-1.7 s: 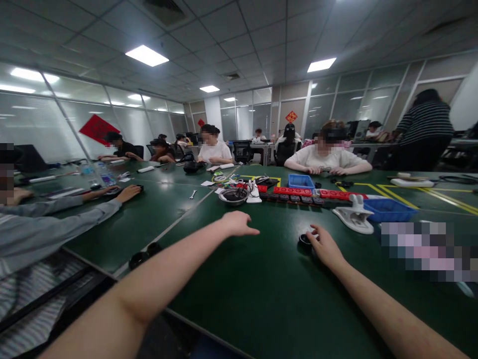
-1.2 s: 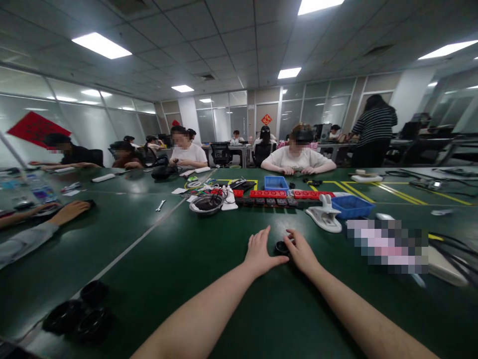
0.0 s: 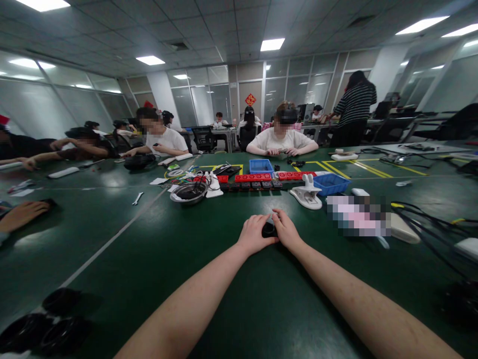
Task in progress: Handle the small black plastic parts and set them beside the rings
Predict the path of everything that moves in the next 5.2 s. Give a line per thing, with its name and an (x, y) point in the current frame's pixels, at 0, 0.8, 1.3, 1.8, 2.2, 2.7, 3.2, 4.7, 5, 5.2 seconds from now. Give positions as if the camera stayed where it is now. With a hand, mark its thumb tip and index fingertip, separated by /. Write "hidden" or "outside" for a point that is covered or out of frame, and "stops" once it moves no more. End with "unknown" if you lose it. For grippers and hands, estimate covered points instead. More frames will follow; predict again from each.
black plastic ring part: (268, 229) (207, 224) (159, 243) (123, 270) (40, 276) (40, 288) (55, 294) (59, 296) stops
left hand: (279, 240)/(272, 217) (209, 236)/(210, 222) (167, 255)/(163, 244) (121, 283)/(135, 261) (51, 277)/(55, 259) (47, 297)/(63, 275) (59, 305)/(75, 279) (293, 280)/(284, 246) unknown
right hand: (274, 214)/(271, 210) (270, 219)/(268, 214) (270, 219)/(268, 215) (270, 219)/(267, 216) (269, 219)/(267, 217) (270, 220)/(268, 217) (269, 220)/(268, 214) (339, 246)/(342, 212) outside outside

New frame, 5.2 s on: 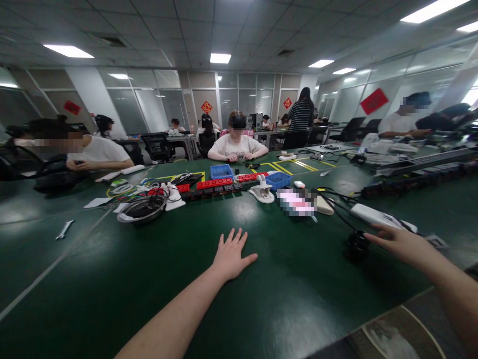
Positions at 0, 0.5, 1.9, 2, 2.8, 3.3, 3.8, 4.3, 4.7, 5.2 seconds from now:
black plastic ring part: (358, 241) (336, 232) (220, 243) (220, 241) (221, 239) (223, 238) (224, 243) stops
right hand: (365, 234)/(370, 231) (334, 227)/(339, 224) (233, 238)/(227, 223) (230, 250)/(225, 227) (226, 254)/(223, 244) (226, 249)/(233, 241) (233, 255)/(221, 241) (234, 254)/(227, 248) (233, 255)/(230, 246) (229, 257)/(223, 241)

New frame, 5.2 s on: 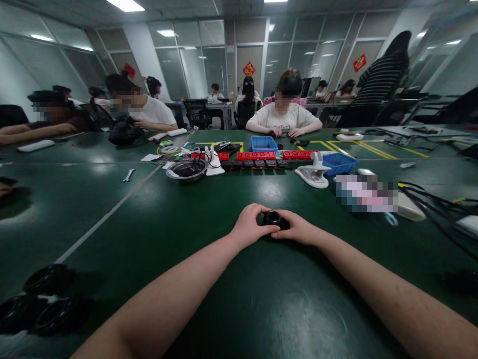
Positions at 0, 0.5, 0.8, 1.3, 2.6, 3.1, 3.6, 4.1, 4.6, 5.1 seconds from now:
left hand: (279, 230)/(272, 215) (276, 232)/(275, 214) (276, 232)/(275, 215) (279, 229)/(271, 215) (276, 230)/(278, 213) (276, 225)/(273, 211) (279, 233)/(282, 217) (283, 234)/(282, 218) (281, 230)/(278, 215) (279, 233)/(282, 215)
right hand: (273, 236)/(267, 218) (279, 235)/(270, 224) (279, 235)/(270, 223) (271, 233)/(279, 223) (279, 234)/(273, 224) (268, 229)/(274, 220) (281, 239)/(271, 226) (281, 240)/(271, 226) (274, 237)/(274, 224) (281, 240)/(270, 224)

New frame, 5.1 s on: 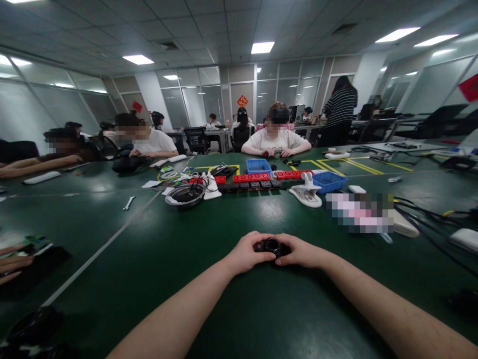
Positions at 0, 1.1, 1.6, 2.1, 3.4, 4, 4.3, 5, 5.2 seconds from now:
left hand: (275, 257)/(277, 238) (276, 258)/(276, 239) (276, 253)/(270, 236) (274, 256)/(273, 238) (274, 251)/(267, 236) (275, 260)/(274, 242) (275, 260)/(274, 242) (278, 257)/(269, 240) (273, 250)/(265, 236)
right hand: (278, 265)/(267, 248) (277, 263)/(266, 246) (268, 256)/(271, 246) (275, 262)/(268, 250) (269, 254)/(276, 248) (277, 265)/(271, 254) (278, 263)/(271, 254) (272, 262)/(276, 251) (267, 255)/(273, 247)

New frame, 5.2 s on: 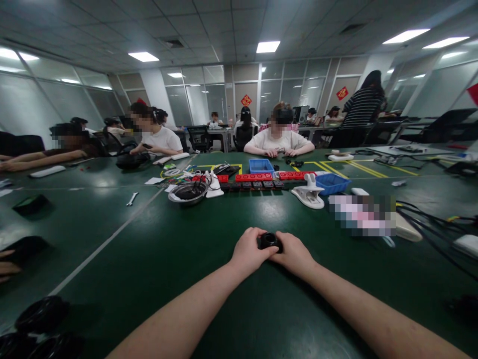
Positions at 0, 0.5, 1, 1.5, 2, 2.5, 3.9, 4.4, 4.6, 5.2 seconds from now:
right hand: (269, 254)/(275, 247) (279, 261)/(267, 246) (277, 259)/(267, 247) (277, 260)/(269, 249) (269, 255)/(276, 248) (277, 260)/(267, 246) (270, 250)/(275, 245) (277, 263)/(269, 249) stops

